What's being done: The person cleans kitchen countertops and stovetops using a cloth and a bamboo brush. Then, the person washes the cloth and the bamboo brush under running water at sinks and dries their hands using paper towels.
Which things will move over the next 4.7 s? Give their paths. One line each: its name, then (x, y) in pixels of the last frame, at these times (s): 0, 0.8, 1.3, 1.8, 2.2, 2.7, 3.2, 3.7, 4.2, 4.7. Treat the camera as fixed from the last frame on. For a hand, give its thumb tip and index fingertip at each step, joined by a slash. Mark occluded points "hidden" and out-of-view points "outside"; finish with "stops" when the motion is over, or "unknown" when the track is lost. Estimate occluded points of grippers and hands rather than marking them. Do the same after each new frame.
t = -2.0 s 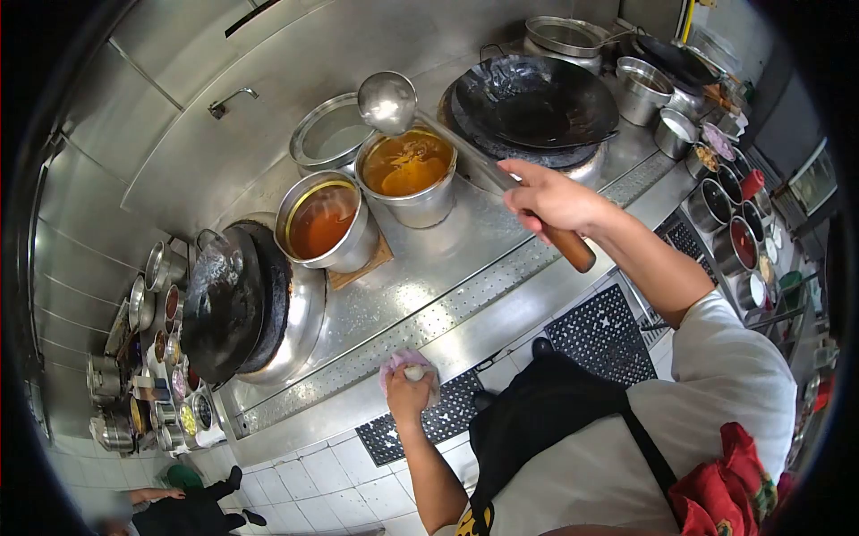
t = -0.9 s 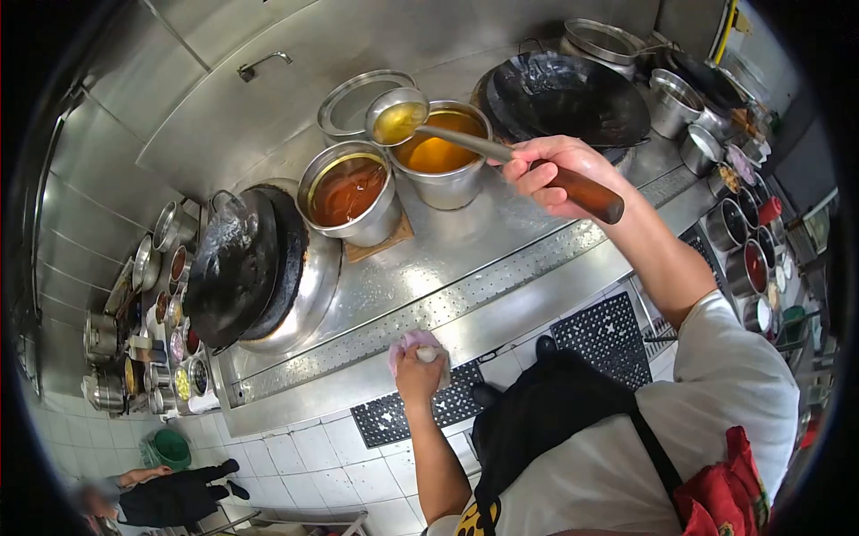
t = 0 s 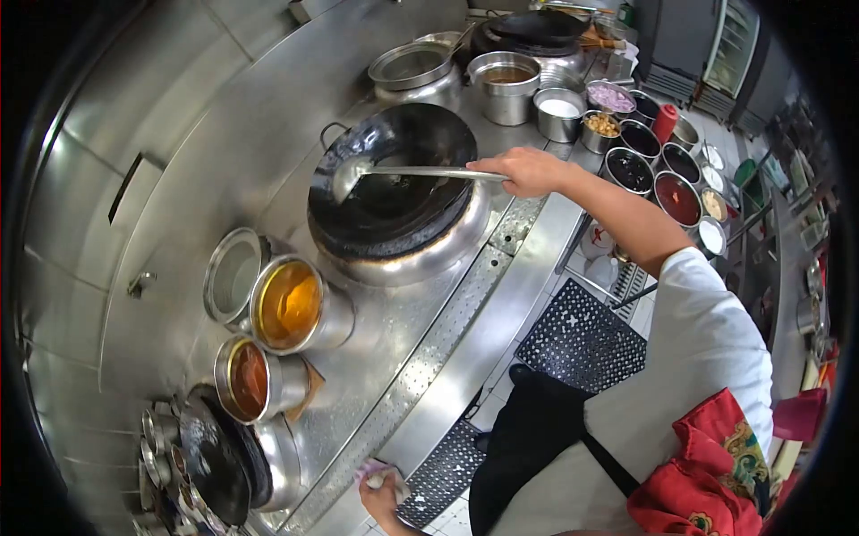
long steel ladle with wooden handle: (427, 172) (455, 151) stops
purple cloth: (374, 470) (384, 439) (300, 457) (295, 423) (270, 260) (245, 366) (244, 369) (325, 347) (413, 427) (565, 177)
beige cloth: (384, 481) (395, 469) (343, 493) (299, 479) (329, 507) (336, 522) outside outside (329, 499) outside
left hand: (391, 477)/(375, 474) (381, 469)/(381, 453) (320, 496)/(325, 466) (288, 482)/(281, 456) (314, 509)/(317, 492) (322, 526)/(325, 511) outside/(346, 531) outside/(326, 526) (310, 496)/(322, 485) (382, 455)/(396, 449)
right hand: (509, 184)/(466, 167) (396, 440)/(361, 421) (286, 445)/(284, 443) (304, 411)/(293, 398) (281, 249)/(279, 247) (255, 366)/(246, 359) (256, 368)/(256, 354) (347, 343)/(346, 336) (419, 443)/(402, 429) (559, 189)/(552, 177)

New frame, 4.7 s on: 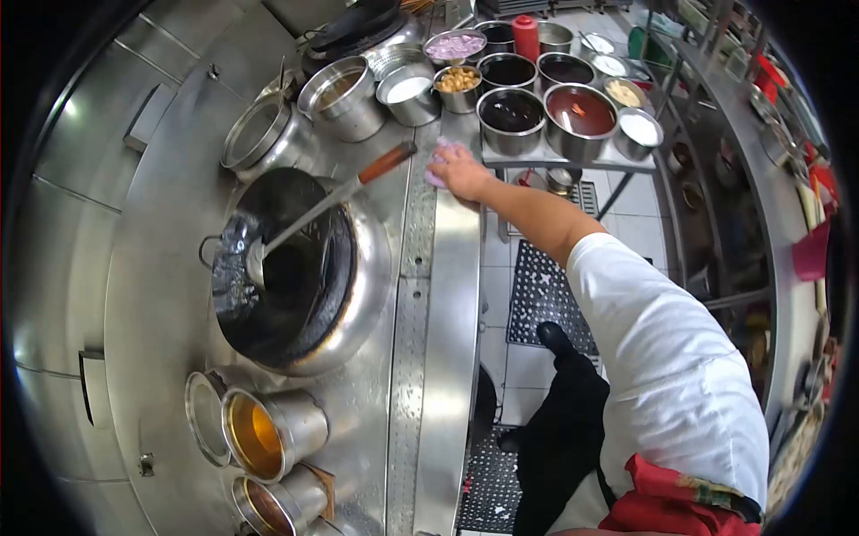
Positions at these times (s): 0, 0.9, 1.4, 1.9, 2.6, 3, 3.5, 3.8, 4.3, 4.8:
purple cloth: (439, 163) (440, 532) outside outside hidden hidden hidden hidden hidden hidden
left hand: outside/(417, 519) outside outside outside outside outside outside unknown
right hand: (443, 178)/(429, 169) (459, 528)/outside outside outside unknown

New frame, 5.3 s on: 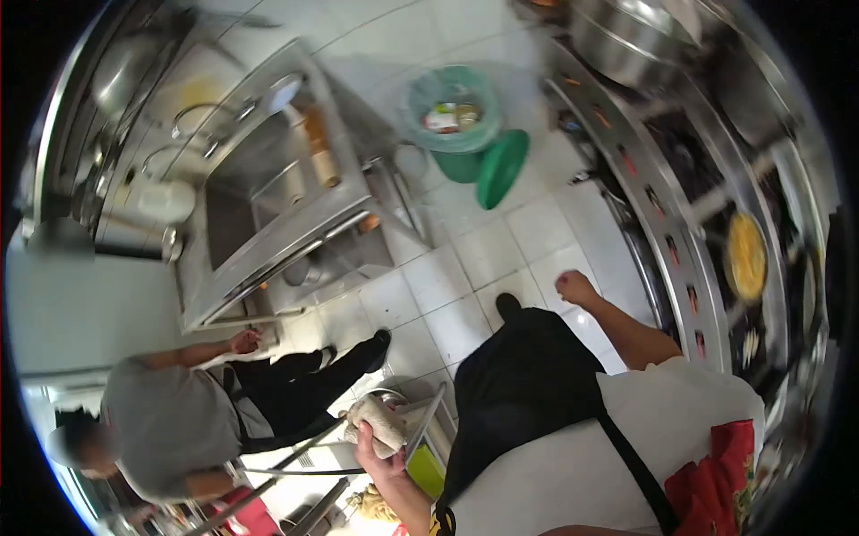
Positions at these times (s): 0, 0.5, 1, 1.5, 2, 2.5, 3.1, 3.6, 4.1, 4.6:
beige cloth: (376, 423) (275, 374) (202, 292) (190, 237) (187, 212) (187, 185) (217, 159) (224, 158) (197, 162) (199, 161)
left hand: (359, 425)/(364, 406) (257, 379)/(265, 364) (191, 290)/(206, 285) (178, 234)/(192, 231) (179, 209)/(189, 206) (184, 178)/(188, 176) (215, 159)/(223, 156) (219, 153)/(222, 148) (194, 155)/(206, 153) (199, 153)/(207, 147)
right hand: (557, 283)/(558, 287) (261, 112)/(266, 104) (292, 107)/(298, 105) (251, 109)/(252, 107) (210, 155)/(210, 160) (203, 140)/(204, 149) (205, 163)/(219, 149) (216, 165)/(224, 157) (201, 168)/(208, 164) (213, 153)/(186, 152)

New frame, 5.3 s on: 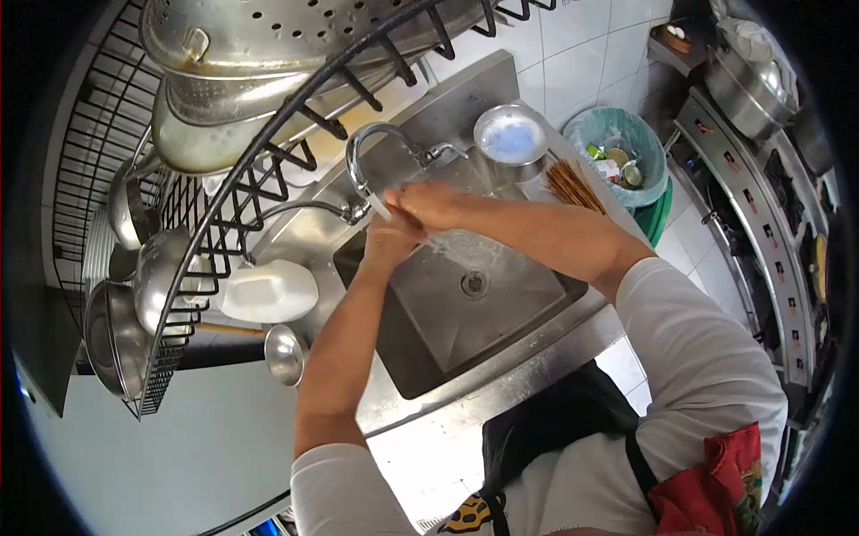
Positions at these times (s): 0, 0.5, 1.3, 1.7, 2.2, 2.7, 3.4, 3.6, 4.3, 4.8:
beige cloth: (394, 241) (388, 240) (392, 223) (401, 251) (451, 322) (576, 458) outside outside hidden hidden
chrome faucet lever: (450, 149) (450, 149) (433, 148) (431, 138) hidden hidden hidden hidden hidden hidden
left hand: (420, 226)/(406, 213) (402, 231)/(411, 226) (401, 198)/(402, 194) (416, 252)/(414, 244) (473, 319)/(475, 309) (486, 327)/(460, 320) (676, 531)/outside (717, 531)/outside unknown
right hand: (409, 222)/(395, 203) (406, 222)/(399, 227) (422, 150)/(423, 154) (427, 132)/(425, 106) (451, 302)/(423, 301) (449, 322)/(452, 322) outside outside unknown

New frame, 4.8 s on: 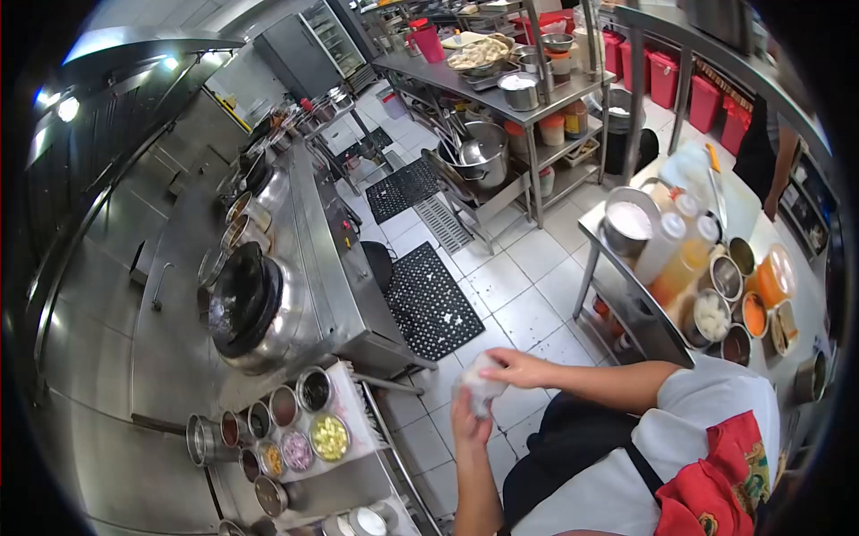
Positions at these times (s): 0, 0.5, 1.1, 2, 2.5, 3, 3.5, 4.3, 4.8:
beige cloth: (482, 382) (380, 248) (359, 152) (382, 102) (367, 66) (373, 52) (380, 51) stops
left hand: (470, 386)/(469, 373) (367, 253)/(375, 241) (349, 149)/(360, 149) (363, 105)/(363, 111) (346, 71)/(346, 76) (361, 51)/(361, 53) (367, 50)/(366, 54) (380, 53)/(379, 57) (382, 53)/(382, 55)
right hand: (483, 375)/(482, 362) (381, 239)/(388, 248) (360, 139)/(367, 153) (405, 86)/(410, 92) (388, 54)/(392, 57) (387, 45)/(389, 47) (397, 46)/(400, 48) (381, 53)/(382, 54) (386, 50)/(390, 50)

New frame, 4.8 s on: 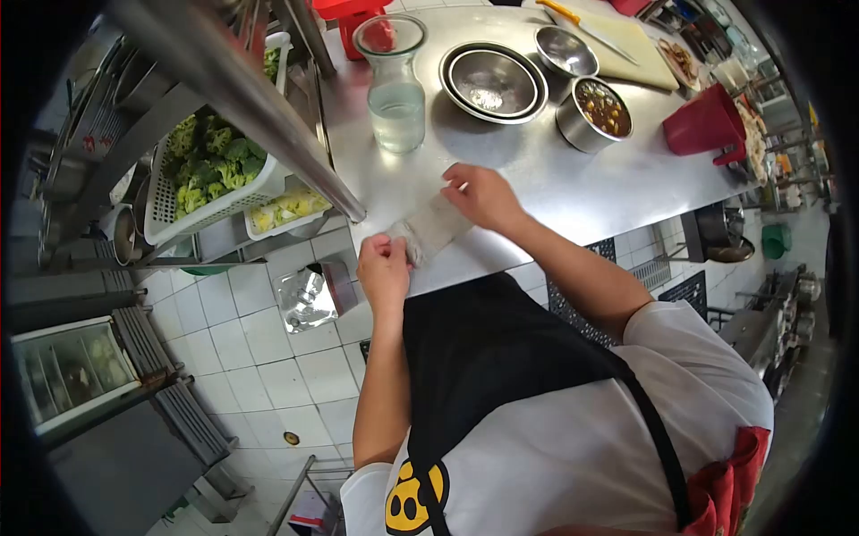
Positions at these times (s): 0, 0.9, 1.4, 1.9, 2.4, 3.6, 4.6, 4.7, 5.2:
beige cloth: (429, 228) (447, 332) (514, 520) (387, 271) (637, 391) outside outside outside outside
left hand: (396, 234)/(392, 243) (446, 328)/(458, 294) (515, 511)/(534, 481) (412, 281)/(389, 254) (653, 403)/(653, 383) outside outside outside outside
right hand: (439, 201)/(445, 188) (418, 362)/(445, 338) outside/(561, 494) (487, 527)/(500, 505) (472, 511)/(479, 502) outside outside outside outside

